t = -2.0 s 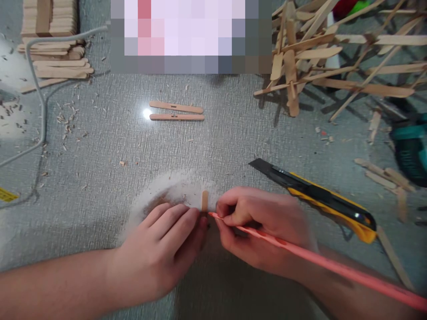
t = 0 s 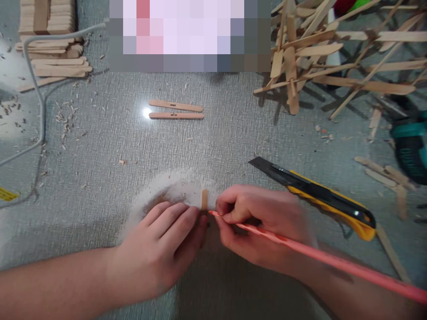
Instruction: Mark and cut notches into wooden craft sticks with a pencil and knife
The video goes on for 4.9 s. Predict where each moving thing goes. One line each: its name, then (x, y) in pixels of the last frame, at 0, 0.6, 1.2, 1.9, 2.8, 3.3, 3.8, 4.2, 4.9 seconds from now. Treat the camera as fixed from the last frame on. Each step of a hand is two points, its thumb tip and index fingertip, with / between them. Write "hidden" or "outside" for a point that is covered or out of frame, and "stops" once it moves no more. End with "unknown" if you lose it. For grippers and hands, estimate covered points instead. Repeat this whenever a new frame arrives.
pink pencil: (314, 253) (320, 256) (320, 251) (334, 272) (323, 273) (319, 268) (320, 268) (317, 265) (311, 261)
right hand: (219, 216)/(237, 229) (263, 249)/(215, 212) (267, 242)/(216, 211) (280, 261)/(229, 242) (271, 264)/(221, 252) (270, 262)/(216, 244) (274, 257)/(219, 242) (270, 251)/(223, 242) (224, 224)/(227, 230)

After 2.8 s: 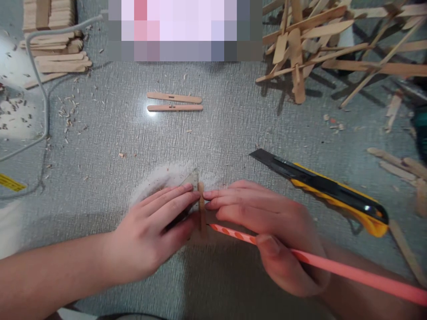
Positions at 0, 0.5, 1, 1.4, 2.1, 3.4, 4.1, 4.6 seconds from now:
pink pencil: (314, 260) (310, 255) (311, 255) (309, 253) (306, 251) (310, 254) (314, 257) (306, 253)
right hand: (260, 251)/(214, 241) (260, 249)/(210, 234) (264, 244)/(213, 232) (261, 238)/(217, 232) (220, 215)/(222, 221) (218, 214)/(235, 229) stops

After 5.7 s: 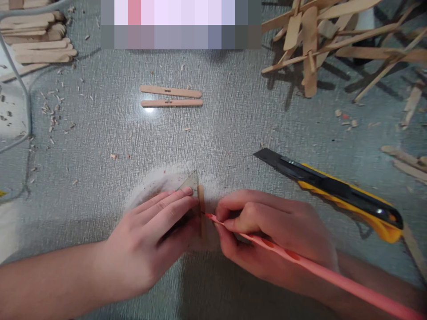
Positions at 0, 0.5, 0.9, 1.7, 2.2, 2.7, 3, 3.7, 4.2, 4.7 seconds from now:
left hand: (193, 230)/(200, 212) (193, 232)/(203, 222) (192, 231)/(204, 226) (192, 231)/(203, 226) (193, 229)/(201, 228) (192, 229)/(202, 227) (191, 228)/(201, 225) (192, 229)/(200, 221) (192, 229)/(200, 223) (192, 229)/(201, 225)

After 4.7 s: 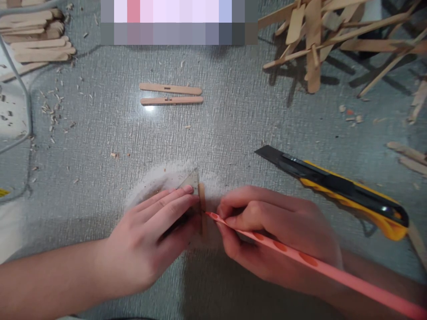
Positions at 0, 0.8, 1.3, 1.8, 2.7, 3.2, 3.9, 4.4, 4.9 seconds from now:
pink pencil: (314, 263) (312, 264) (314, 265) (311, 270) (326, 268) (325, 268) (322, 267) stops
right hand: (222, 220)/(238, 236) (222, 218)/(236, 238) (223, 220)/(236, 239) (222, 216)/(223, 225) (227, 216)/(231, 227) (226, 218)/(233, 230) (224, 214)/(240, 234) stops

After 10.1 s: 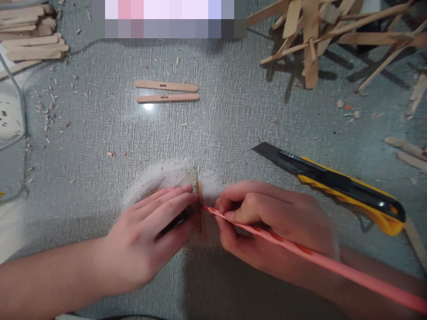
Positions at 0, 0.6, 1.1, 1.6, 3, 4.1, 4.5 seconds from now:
pink pencil: (314, 256) (321, 247) (329, 246) (327, 244) (314, 248) (314, 248) (310, 252)
small clear triangular ruler: (189, 198) (174, 202) (167, 204) (171, 211) hidden hidden hidden
left hand: (191, 225)/(203, 222) (186, 231)/(192, 222) (185, 240)/(195, 228) (188, 229)/(192, 222) (193, 233)/(204, 215) (192, 230)/(203, 216) (193, 229)/(200, 219)

